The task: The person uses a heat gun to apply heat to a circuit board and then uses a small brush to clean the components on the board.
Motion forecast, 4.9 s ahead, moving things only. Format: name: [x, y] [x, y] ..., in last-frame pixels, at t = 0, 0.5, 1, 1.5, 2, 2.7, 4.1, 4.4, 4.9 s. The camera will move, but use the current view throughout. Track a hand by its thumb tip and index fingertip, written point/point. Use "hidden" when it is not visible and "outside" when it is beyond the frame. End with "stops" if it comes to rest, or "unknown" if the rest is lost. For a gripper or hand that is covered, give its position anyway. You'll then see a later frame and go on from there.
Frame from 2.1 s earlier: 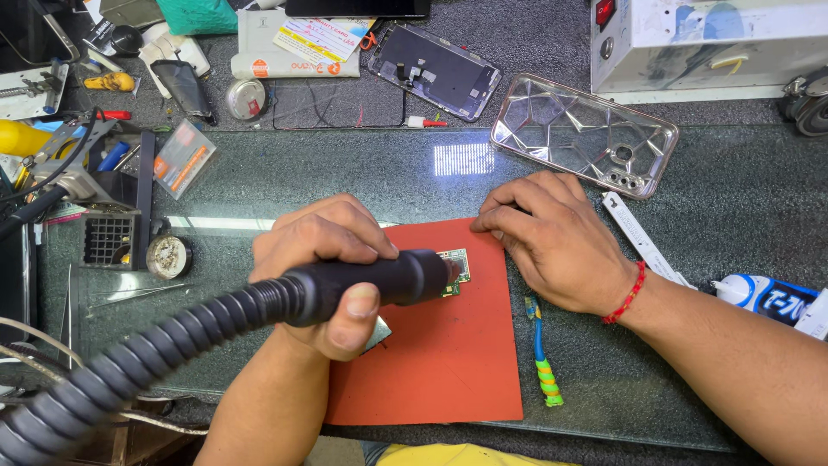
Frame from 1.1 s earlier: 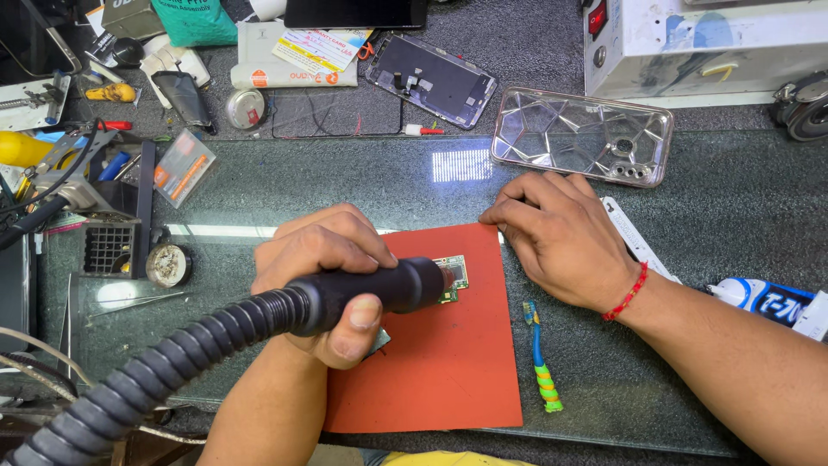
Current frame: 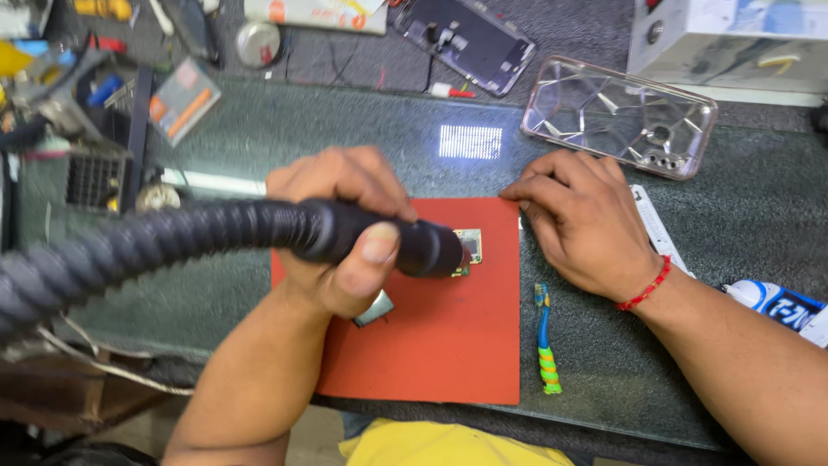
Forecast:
black heat gun with ribbed hose: [379, 241] [367, 224] [369, 223] [373, 227] [370, 226] [366, 231] hidden hidden hidden
left hand: [392, 233]/[377, 209] [404, 198]/[378, 205] [414, 201]/[380, 210] [420, 210]/[380, 213] [414, 206]/[380, 210] [401, 208]/[371, 210] unknown
right hand: [524, 209]/[508, 200] [520, 210]/[509, 199] [519, 207]/[507, 198] [518, 232]/[486, 232] [487, 274]/[480, 230] [499, 226]/[488, 212] [476, 249]/[466, 189] [478, 236]/[474, 177] [478, 240]/[472, 178]

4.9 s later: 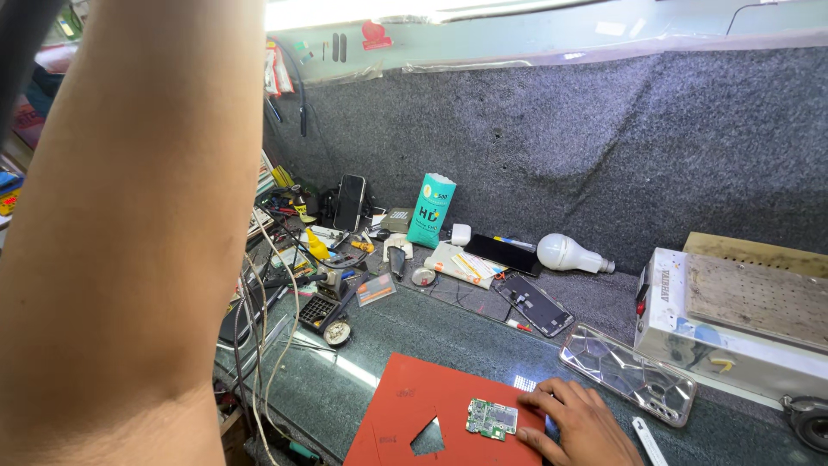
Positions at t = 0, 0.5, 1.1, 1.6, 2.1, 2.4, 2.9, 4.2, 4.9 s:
blue and green toothbrush: outside outside outside outside outside outside outside [564, 379] [579, 400]
small green circuit board: [492, 419] [492, 419] [492, 419] [492, 419] [492, 419] [492, 419] [492, 419] [532, 408] [530, 415]
red silicone mat: [449, 434] [449, 434] [449, 434] [449, 434] [438, 449] outside [453, 462] [484, 453] [482, 464]
left hand: [298, 227]/[273, 202] [337, 224]/[320, 204] [408, 289]/[397, 272] [466, 440]/[471, 377] outside/[449, 375] outside/[410, 447] outside [509, 397]/[523, 382] [500, 424]/[520, 395]
right hand: [519, 432]/[521, 396] [517, 430]/[518, 396] [516, 439]/[517, 410] [545, 437]/[530, 425] outside outside outside [574, 395]/[558, 371] [580, 416]/[562, 401]

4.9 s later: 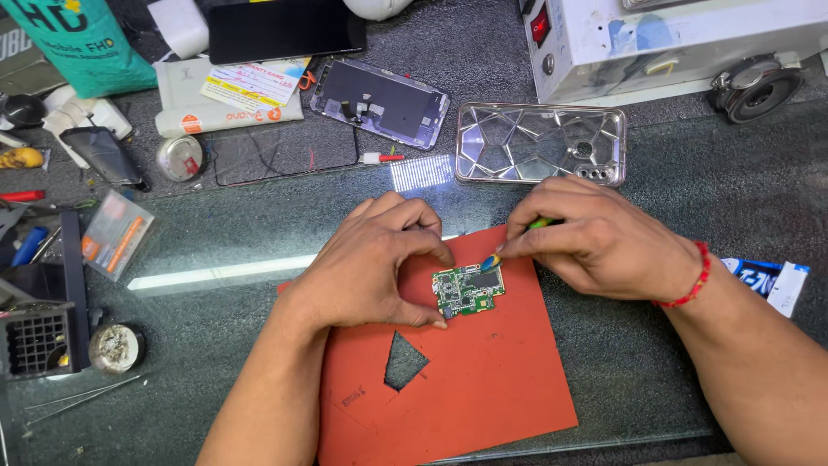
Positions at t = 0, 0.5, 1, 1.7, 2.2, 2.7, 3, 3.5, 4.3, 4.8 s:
blue and green toothbrush: [527, 236] [518, 253] [503, 280] [496, 270] [476, 278] [508, 288] [513, 272] [535, 255] [504, 297] [515, 268]
small green circuit board: [467, 290] [465, 293] [459, 293] [452, 301] [444, 307] stops
left hand: [437, 330]/[444, 271] [431, 330]/[442, 278] [429, 331]/[443, 276] [430, 338]/[439, 284] [430, 338]/[455, 256] [425, 341]/[429, 290] [429, 342]/[432, 290] [429, 338]/[432, 287] stops
right hand: [532, 254]/[505, 252] [523, 277]/[491, 283] [515, 302]/[491, 307] [499, 287]/[476, 294] [483, 287]/[459, 292] [529, 309]/[507, 314] [536, 288]/[507, 292] [533, 271]/[519, 274] [518, 319]/[505, 320] [525, 281]/[517, 282]

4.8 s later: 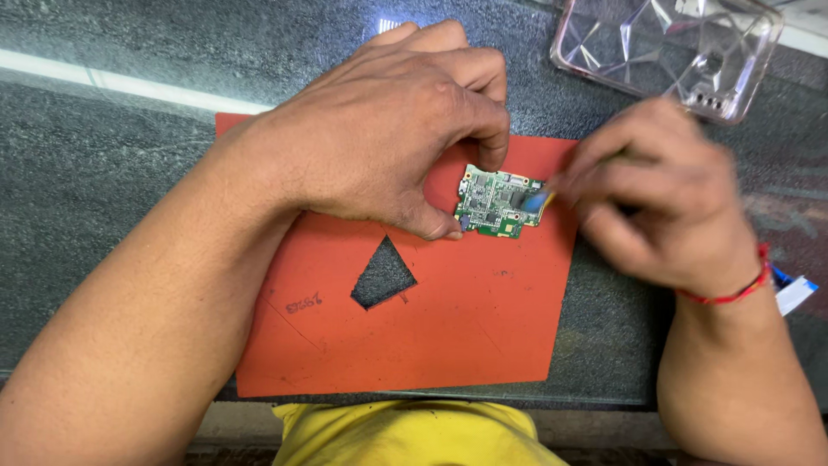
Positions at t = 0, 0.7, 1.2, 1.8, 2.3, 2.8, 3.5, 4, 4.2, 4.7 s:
blue and green toothbrush: [576, 181] [553, 200] [532, 205] [560, 174] [565, 169] [518, 185] [537, 193] [528, 191] [523, 180] [550, 189]
small green circuit board: [499, 203] [493, 205] [472, 214] [491, 210] [492, 202] [486, 201] [488, 199] [493, 197] stops
left hand: [435, 231]/[471, 169] [434, 232]/[465, 172] [424, 246]/[457, 179] [432, 240]/[459, 177] [428, 234]/[468, 163] [434, 233]/[487, 149] [435, 235]/[466, 171] [435, 232]/[492, 151] [443, 234]/[499, 143] [441, 236]/[482, 159]
right hand: [578, 200]/[571, 199] [559, 236]/[546, 227] [524, 236]/[518, 231] [569, 192]/[558, 193] [547, 188]/[533, 177] [521, 218]/[500, 206] [540, 224]/[529, 221] [515, 218]/[504, 209] [522, 209]/[506, 199] [549, 221]/[533, 213]

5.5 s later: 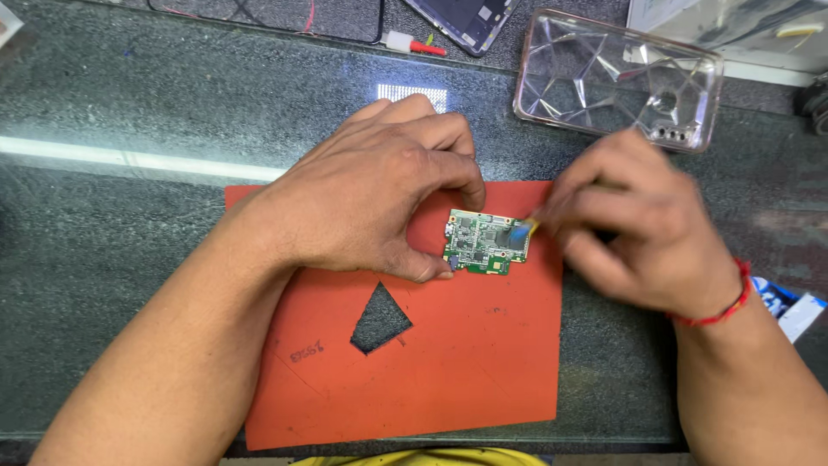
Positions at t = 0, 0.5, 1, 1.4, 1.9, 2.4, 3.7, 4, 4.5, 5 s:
blue and green toothbrush: [563, 210] [581, 209] [580, 207] [519, 257] [542, 247] [521, 226] [507, 252] [534, 231] [562, 212] [563, 224]
small green circuit board: [486, 242] [483, 249] [478, 248] [473, 251] [473, 247] [465, 252] [465, 249] [467, 249] [474, 245] [474, 248]
right hand: [566, 229]/[555, 228] [566, 228]/[558, 231] [558, 225]/[542, 220] [528, 287]/[514, 280] [542, 273]/[523, 267] [516, 246]/[490, 239] [503, 273]/[488, 264] [531, 252]/[521, 251] [547, 227]/[541, 227] [553, 245]/[541, 237]

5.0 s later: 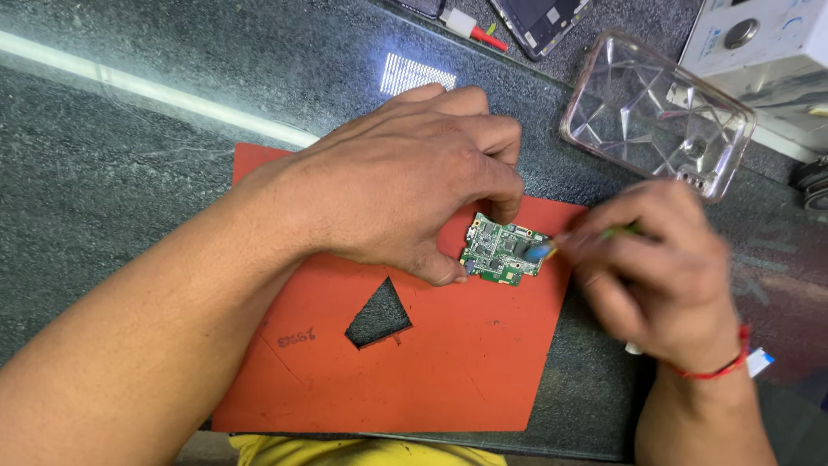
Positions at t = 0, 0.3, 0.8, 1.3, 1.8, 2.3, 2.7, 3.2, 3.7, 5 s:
blue and green toothbrush: [595, 238] [563, 257] [548, 242] [548, 223] [604, 214] [604, 215] [604, 216] [601, 214] [591, 212] [543, 239]
left hand: [445, 277]/[489, 221] [443, 280]/[497, 222] [454, 277]/[506, 207] [445, 275]/[506, 209] [447, 273]/[494, 207] stops
right hand: [579, 258]/[571, 248] [555, 284]/[544, 275] [540, 261]/[527, 253] [543, 244]/[523, 235] [586, 244]/[580, 231] [593, 244]/[584, 237] [587, 245]/[581, 240] [583, 238]/[574, 227] [570, 233]/[568, 227] [542, 263]/[523, 257]

